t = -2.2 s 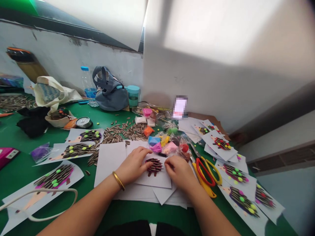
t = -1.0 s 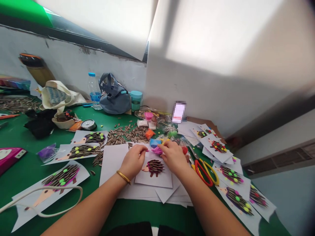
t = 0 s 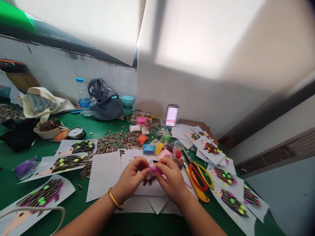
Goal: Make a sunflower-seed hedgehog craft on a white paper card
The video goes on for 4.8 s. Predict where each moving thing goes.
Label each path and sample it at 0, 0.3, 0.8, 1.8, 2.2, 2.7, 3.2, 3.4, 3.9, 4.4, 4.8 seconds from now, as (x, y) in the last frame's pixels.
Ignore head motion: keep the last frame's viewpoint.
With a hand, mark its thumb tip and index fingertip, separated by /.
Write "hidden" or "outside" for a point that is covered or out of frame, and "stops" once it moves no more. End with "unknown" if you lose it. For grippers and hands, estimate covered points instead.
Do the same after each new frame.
left hand: (150, 168)/(148, 167) (150, 169)/(149, 168) (151, 168)/(147, 168) (152, 175)/(156, 175) (149, 171)/(153, 170) (151, 176)/(154, 175) (150, 174)/(154, 173) (151, 174)/(154, 175) (152, 173)/(154, 177) (153, 173)/(155, 176) (151, 172)/(154, 174)
right hand: (157, 173)/(153, 166) (156, 174)/(153, 171) (158, 173)/(153, 166) (158, 174)/(155, 175) (158, 175)/(155, 166) (156, 175)/(156, 176) (156, 178)/(152, 174) (156, 180)/(152, 176) (154, 182)/(152, 174) (157, 178)/(153, 175) (157, 177)/(152, 170)

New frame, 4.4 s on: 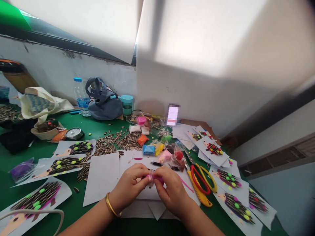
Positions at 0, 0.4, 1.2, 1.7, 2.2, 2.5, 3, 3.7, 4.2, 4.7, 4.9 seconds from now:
magenta clay in clear bag: (155, 178) (156, 177) (154, 177) (153, 178) (155, 178) (156, 175) (157, 172) (147, 158) stops
left hand: (152, 177)/(155, 179) (151, 175)/(154, 177) (149, 174)/(151, 176) (147, 173)/(149, 173) (148, 173)/(151, 173) (145, 170)/(150, 167) (144, 167)/(147, 163) (152, 175)/(149, 176) (148, 168)/(158, 163) (133, 161)/(162, 168) (126, 156)/(153, 157)
right hand: (157, 181)/(153, 178) (157, 181)/(152, 173) (155, 185)/(149, 172) (155, 184)/(150, 171) (156, 184)/(150, 170) (157, 181)/(152, 167) (157, 179)/(157, 163) (161, 168)/(162, 153) (141, 199)/(149, 164) (138, 211)/(144, 168) (131, 233)/(132, 180)

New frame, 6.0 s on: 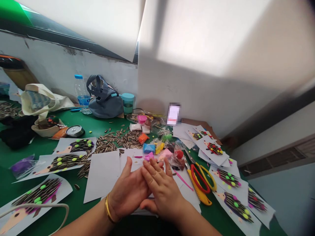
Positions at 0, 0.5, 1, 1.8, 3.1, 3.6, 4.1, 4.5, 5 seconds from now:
small magenta clay ball: hidden hidden hidden hidden (163, 165) (150, 174) (148, 172) stops
left hand: (130, 156)/(158, 160) (128, 155)/(156, 156) (125, 153)/(152, 152) (127, 154)/(153, 155) (121, 149)/(138, 147) (135, 153)/(136, 155) stops
right hand: (136, 215)/(139, 172) (138, 216)/(139, 174) (138, 219)/(135, 182) (137, 221)/(133, 186) (165, 167)/(164, 164) (153, 175)/(151, 174) (151, 172)/(149, 173) stops

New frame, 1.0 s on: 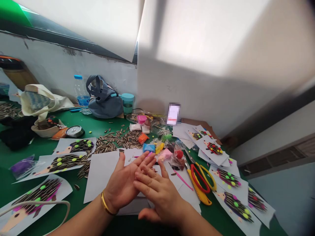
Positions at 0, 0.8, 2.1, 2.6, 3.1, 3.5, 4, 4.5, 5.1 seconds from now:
small magenta clay ball: hidden hidden (163, 165) (150, 174) (148, 172) stops
left hand: (125, 153)/(152, 152) (127, 154)/(153, 154) (121, 149)/(138, 147) (135, 153)/(136, 155) stops
right hand: (138, 219)/(135, 182) (137, 220)/(133, 186) (165, 167)/(164, 164) (153, 175)/(151, 174) (151, 172)/(149, 173) (150, 172)/(149, 173) (149, 172)/(148, 173) (154, 174)/(148, 172) (152, 177)/(146, 174)

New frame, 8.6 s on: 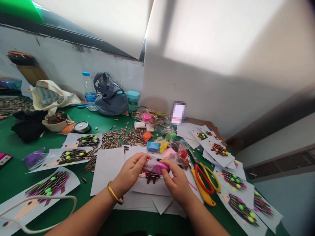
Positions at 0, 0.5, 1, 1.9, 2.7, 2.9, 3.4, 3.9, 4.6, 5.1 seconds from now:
magenta clay in clear bag: (157, 167) (144, 151) stops
light pink clay in clear bag: (169, 154) (166, 155) (169, 153) (163, 172) stops
left hand: (150, 159)/(152, 158) (142, 154)/(144, 146) (135, 154)/(137, 140) (156, 170)/(154, 175) (156, 168)/(157, 169) (155, 169)/(158, 169) (157, 170)/(154, 173) (155, 169)/(157, 170) (155, 168)/(155, 170) (154, 168)/(159, 167)
right hand: (163, 170)/(159, 163) (174, 158)/(168, 150) (173, 158)/(170, 151) (158, 172)/(157, 167) (161, 171)/(157, 167) (159, 173)/(156, 167) (158, 174)/(155, 171) (157, 174)/(155, 165) (161, 174)/(156, 171) (161, 175)/(156, 173)

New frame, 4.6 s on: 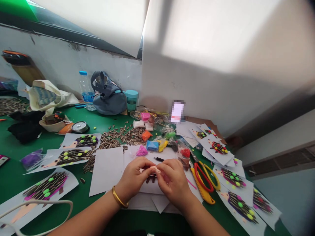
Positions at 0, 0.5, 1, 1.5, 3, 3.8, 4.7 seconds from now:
light pink clay in clear bag: (160, 172) (162, 173) (163, 174) (163, 170) (171, 153) stops
left hand: (154, 167)/(154, 169) (153, 168)/(158, 166) (154, 168)/(155, 168) (153, 166)/(152, 163) (158, 167)/(155, 180) (147, 155)/(149, 162) (144, 162)/(150, 160)
right hand: (160, 173)/(155, 170) (160, 174)/(155, 172) (160, 174)/(156, 168) (162, 170)/(160, 165) (157, 176)/(154, 168) (168, 166)/(166, 167) (162, 166)/(160, 165)

